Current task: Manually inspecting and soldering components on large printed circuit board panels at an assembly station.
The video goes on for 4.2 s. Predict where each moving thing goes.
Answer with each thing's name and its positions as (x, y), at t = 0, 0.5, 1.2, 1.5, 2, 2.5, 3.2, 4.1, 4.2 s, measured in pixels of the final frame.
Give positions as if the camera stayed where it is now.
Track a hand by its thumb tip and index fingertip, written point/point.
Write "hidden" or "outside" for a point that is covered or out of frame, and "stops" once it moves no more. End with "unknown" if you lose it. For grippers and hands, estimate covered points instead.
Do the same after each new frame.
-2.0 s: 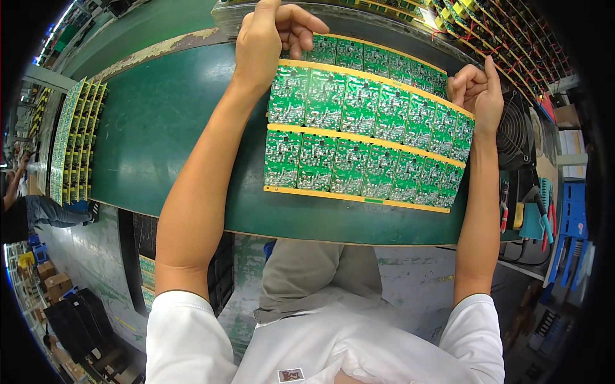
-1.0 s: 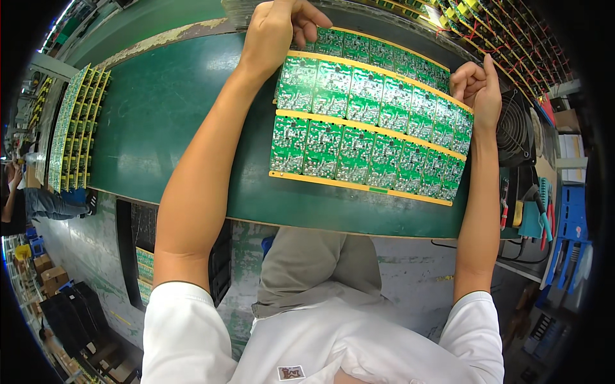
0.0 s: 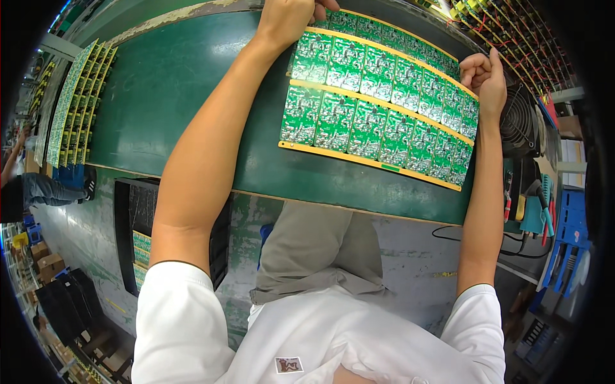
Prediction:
right hand: (493, 54)/(465, 64) (491, 53)/(465, 64) (490, 53)/(463, 63) (486, 50)/(459, 62) (487, 47)/(458, 65) (484, 47)/(457, 65) (482, 46)/(455, 65) unknown

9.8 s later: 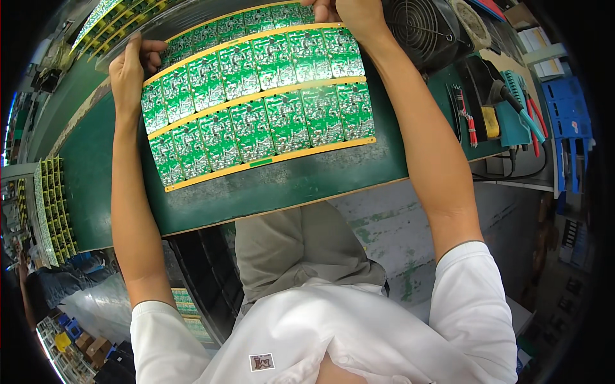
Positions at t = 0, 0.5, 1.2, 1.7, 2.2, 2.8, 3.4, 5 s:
soldering iron with teal handle: (519, 109) (519, 109) (519, 109) (519, 109) (519, 109) (519, 109) (535, 130) (391, 181)
left hand: (138, 36)/(164, 48) (139, 36)/(165, 46) (141, 35)/(166, 45) (77, 106)/(100, 88) (146, 237)/(148, 231) (136, 229)/(141, 233) (225, 235)/(234, 225) unknown

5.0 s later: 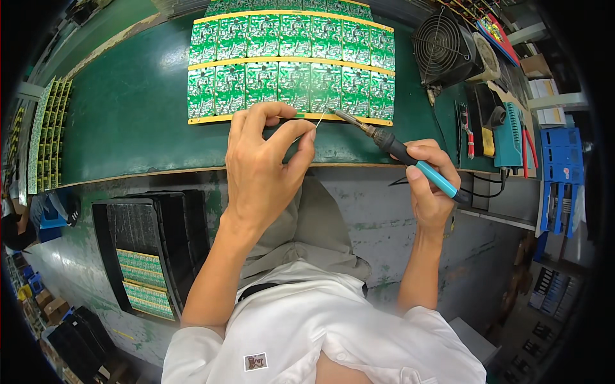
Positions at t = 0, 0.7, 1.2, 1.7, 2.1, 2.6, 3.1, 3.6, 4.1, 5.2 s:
green circuit board panel with yellow edges: (293, 60) (293, 60) (293, 60) (293, 60) (293, 60) (293, 60) (293, 60) (293, 60) (299, 61) (34, 132)
soldering iron with teal handle: (406, 156) (404, 155) (434, 147) (527, 171) (516, 133) stops
piece of solder wire: hidden hidden (321, 116) (302, 124) hidden hidden hidden hidden hidden hidden
right hand: (408, 173)/(408, 152) (407, 173)/(409, 152) (448, 160)/(441, 142) (541, 185)/(534, 173) (522, 131)/(516, 126) (459, 51)/(437, 47) outside outside outside outside/(370, 1)

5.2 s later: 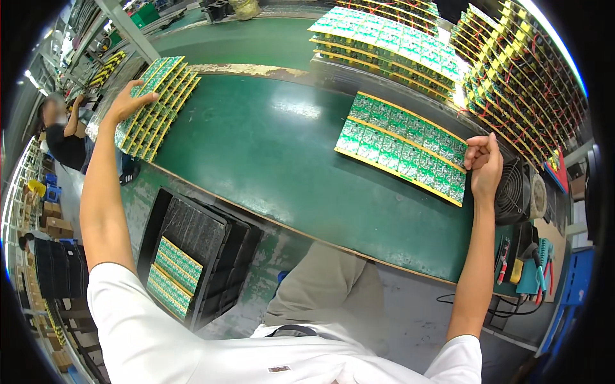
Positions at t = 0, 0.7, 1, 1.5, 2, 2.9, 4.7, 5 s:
stack of green circuit board panels: (386, 43) (388, 41) (394, 46) (411, 170) (415, 186) stops
left hand: (153, 96)/(143, 84) (319, 21)/(314, 28) (329, 35)/(327, 38) (338, 174)/(330, 140) (336, 175)/(328, 138) (359, 69)/(381, 90) (357, 64)/(388, 101) (358, 65)/(388, 101)
right hand: (491, 135)/(469, 141) (456, 74)/(453, 73) (451, 80)/(447, 81) (465, 227)/(475, 201) (491, 220)/(492, 205) (506, 139)/(485, 164) unknown

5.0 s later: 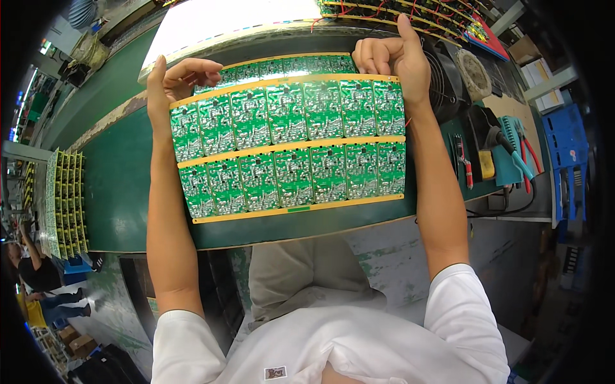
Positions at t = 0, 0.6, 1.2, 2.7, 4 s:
left hand: (162, 60)/(217, 69) (159, 60)/(220, 67) (159, 59)/(223, 68) (161, 59)/(226, 65) (170, 57)/(230, 66)

